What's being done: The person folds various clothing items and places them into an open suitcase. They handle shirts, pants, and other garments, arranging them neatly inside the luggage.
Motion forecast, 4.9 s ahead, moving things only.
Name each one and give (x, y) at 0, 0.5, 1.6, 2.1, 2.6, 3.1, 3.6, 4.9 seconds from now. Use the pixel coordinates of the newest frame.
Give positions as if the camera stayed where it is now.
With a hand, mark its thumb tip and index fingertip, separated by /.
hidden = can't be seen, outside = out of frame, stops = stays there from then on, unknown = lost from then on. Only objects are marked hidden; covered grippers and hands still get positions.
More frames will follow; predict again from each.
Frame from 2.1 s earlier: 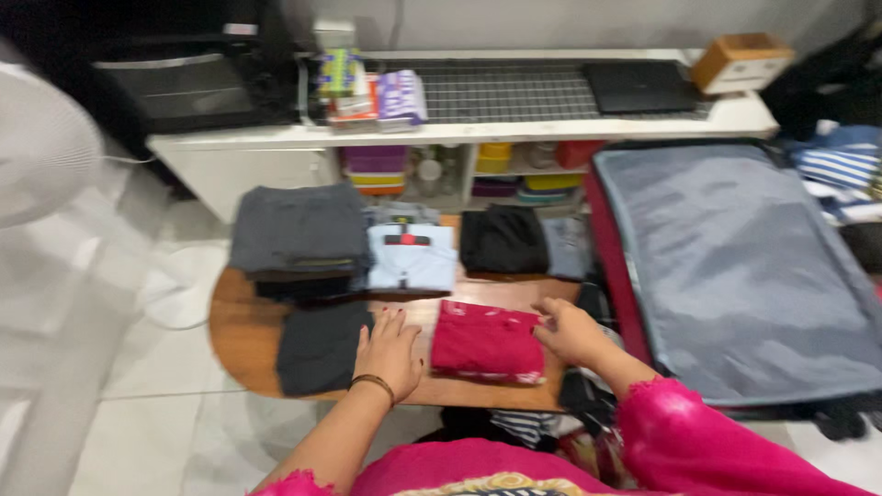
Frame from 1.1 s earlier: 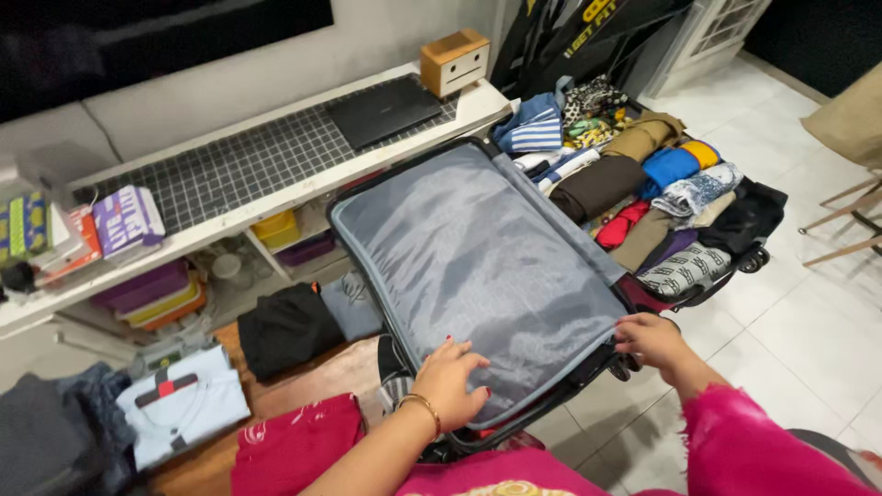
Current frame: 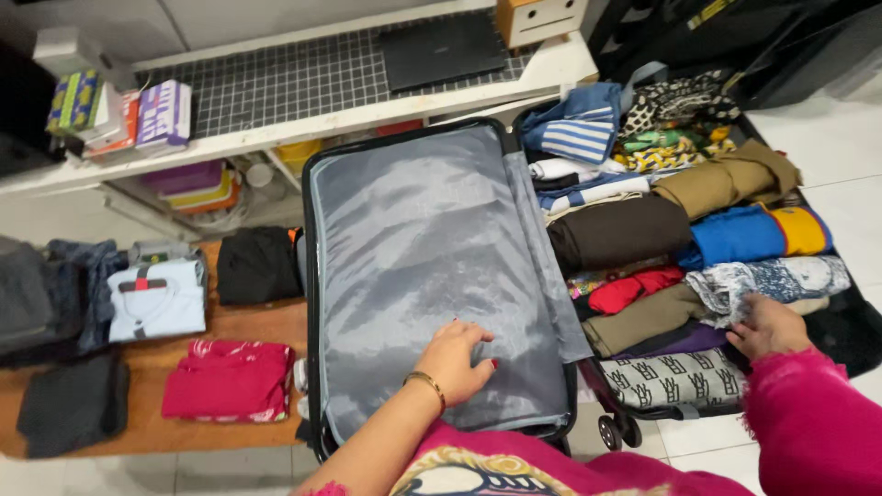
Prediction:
blue and white fringed scarf: (772, 281) (772, 282) (394, 267) (283, 306) (347, 378) (444, 311) (477, 318) (236, 392)
left hand: (490, 365)/(489, 339) (494, 355)/(488, 330) (352, 270)/(372, 261) (269, 313)/(297, 292) (289, 352)/(305, 309) (372, 362)/(384, 351) (400, 312)/(396, 288) (198, 414)/(173, 344)
right hand: (747, 293)/(743, 298) (785, 287)/(772, 283) (453, 281)/(414, 268) (438, 292)/(461, 263) (347, 346)/(340, 318) (480, 350)/(478, 330) (518, 329)/(514, 302) (206, 390)/(204, 363)

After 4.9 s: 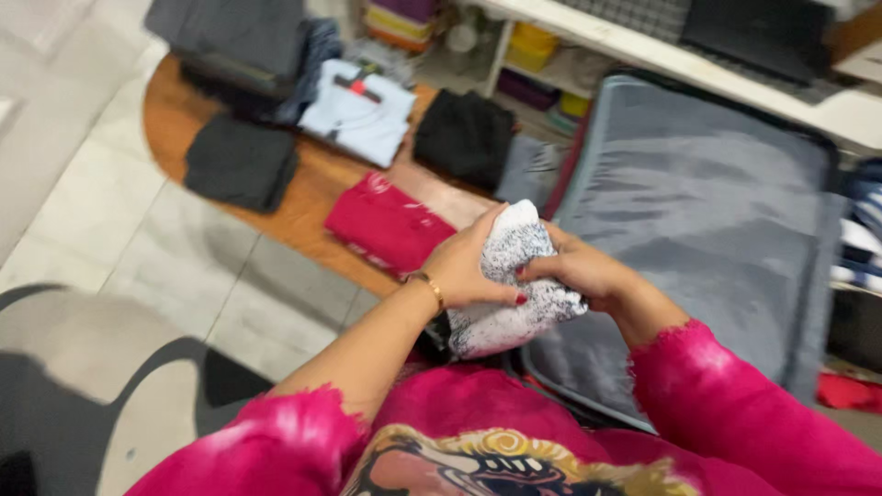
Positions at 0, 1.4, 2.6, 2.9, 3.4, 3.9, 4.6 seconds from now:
blue and white fringed scarf: (513, 282) (423, 207) (405, 232) (401, 228) (390, 222) stops
dark brown trousers: (854, 328) (854, 328) (854, 328) (854, 328) (854, 328) (881, 324) outside
left hand: (511, 293)/(498, 206) (336, 191)/(338, 172) (341, 236)/(342, 236) (371, 237)/(362, 231) (626, 235)/(622, 218) (785, 301)/(777, 285) outside
right hand: (525, 273)/(509, 240) (457, 212)/(464, 198) (429, 289)/(438, 259) (427, 269)/(437, 252) (782, 278)/(780, 277) outside/(862, 317) outside

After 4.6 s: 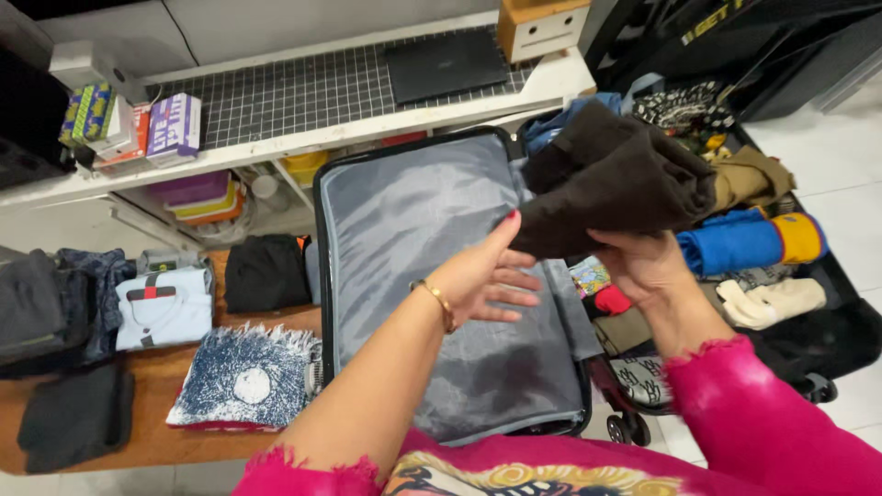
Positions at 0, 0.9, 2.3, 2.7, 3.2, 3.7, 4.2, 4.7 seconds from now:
dark brown trousers: (620, 182) (494, 298) (506, 293) (500, 299) (375, 309) (375, 306) (389, 311) (451, 376)
left hand: (513, 221)/(530, 265) (397, 250)/(372, 232) (411, 331)/(383, 313) (363, 325)/(342, 323) (299, 358)/(304, 355) (240, 411)/(241, 406) (304, 368)/(298, 352) (443, 304)/(465, 256)
right hand: (594, 232)/(602, 194) (551, 294)/(549, 268) (754, 271)/(779, 247) (693, 259)/(706, 233) (415, 249)/(443, 198) (363, 265)/(390, 235) (479, 295)/(487, 278) (502, 314)/(480, 266)

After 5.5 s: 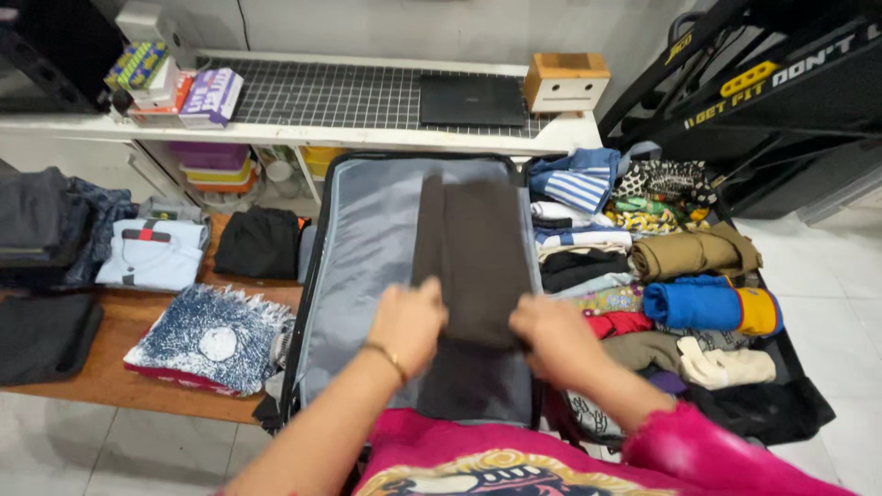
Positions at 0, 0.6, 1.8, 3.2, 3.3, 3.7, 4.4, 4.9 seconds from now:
dark brown trousers: (473, 269) (491, 310) (490, 299) (485, 317) (475, 327) (331, 321) (135, 333) (125, 331)
left hand: (434, 328)/(439, 323) (423, 334)/(404, 305) (413, 262)/(442, 277) (445, 330)/(434, 326) (422, 332)/(426, 328) (244, 327)/(263, 312) outside/(13, 344) (27, 352)/(39, 345)
right hand: (534, 347)/(523, 331) (523, 299)/(518, 285) (533, 340)/(513, 321) (515, 320)/(530, 324) (495, 314)/(494, 332) (329, 309)/(335, 312) (121, 323)/(132, 310) (100, 330)/(108, 310)

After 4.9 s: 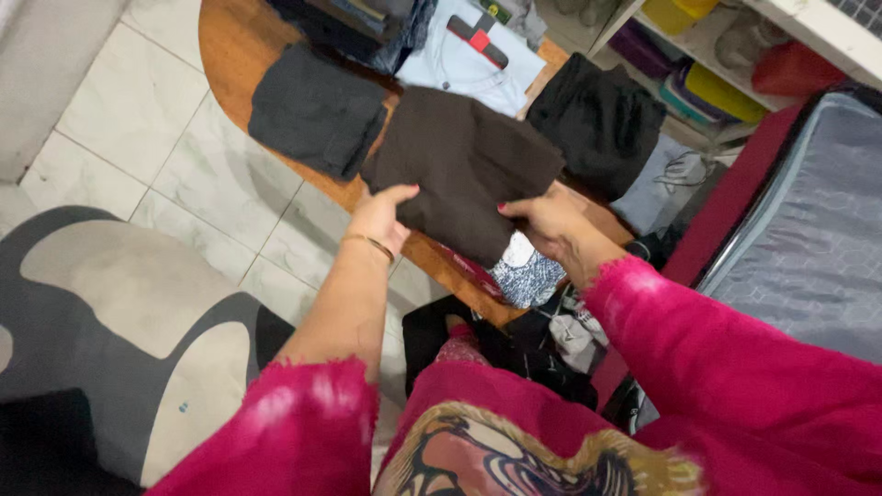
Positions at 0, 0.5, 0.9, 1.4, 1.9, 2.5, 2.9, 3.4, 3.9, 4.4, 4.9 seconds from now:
dark brown trousers: (462, 168) (413, 152) (432, 167) stops
left hand: (414, 186)/(407, 166) (431, 215)/(387, 190) (670, 247)/(662, 205) outside outside outside outside outside (831, 444)/(798, 383) (842, 464)/(811, 412) (827, 465)/(799, 417)
right hand: (501, 206)/(501, 168) (535, 214)/(559, 191) (757, 276)/(751, 258) outside outside outside outside outside outside outside outside

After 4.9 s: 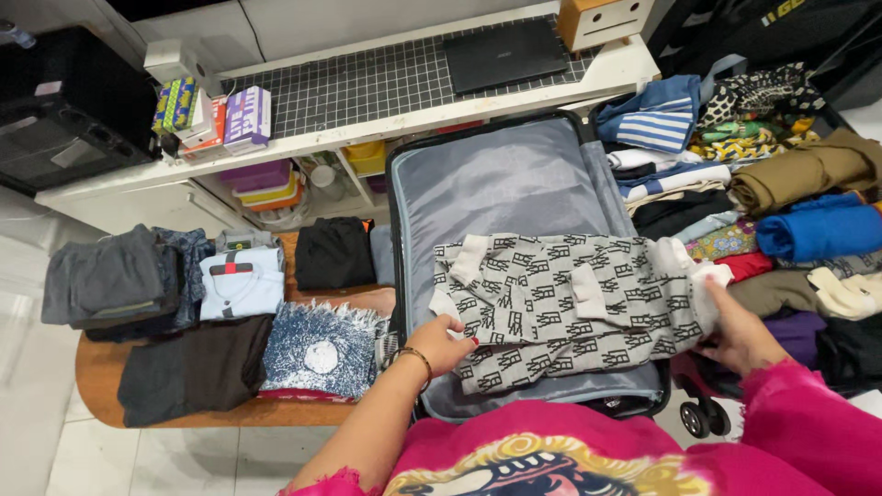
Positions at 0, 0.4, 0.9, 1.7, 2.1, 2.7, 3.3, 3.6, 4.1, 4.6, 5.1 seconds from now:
gray sweater with black letter pattern: (568, 306) (600, 301) (581, 309) (591, 302) (594, 306) (597, 311) (592, 305) (594, 311) (599, 310) (577, 315) (539, 326)
left hand: (474, 345)/(458, 330) (468, 349)/(451, 335) (477, 350)/(458, 336) (523, 347)/(505, 316) (541, 350)/(535, 322) (522, 360)/(487, 338) (492, 360)/(481, 356) (480, 371)/(468, 351) (451, 374)/(441, 359) (452, 361)/(445, 347) (437, 371)/(428, 355)
right hand: (712, 286)/(695, 297) (726, 265)/(734, 259) (603, 305)/(627, 265) (682, 277)/(662, 237) (643, 289)/(616, 249) (687, 299)/(691, 253) (724, 287)/(725, 269) (733, 331)/(747, 311) (695, 294)/(691, 293) (672, 278)/(677, 246) (568, 355)/(567, 330)

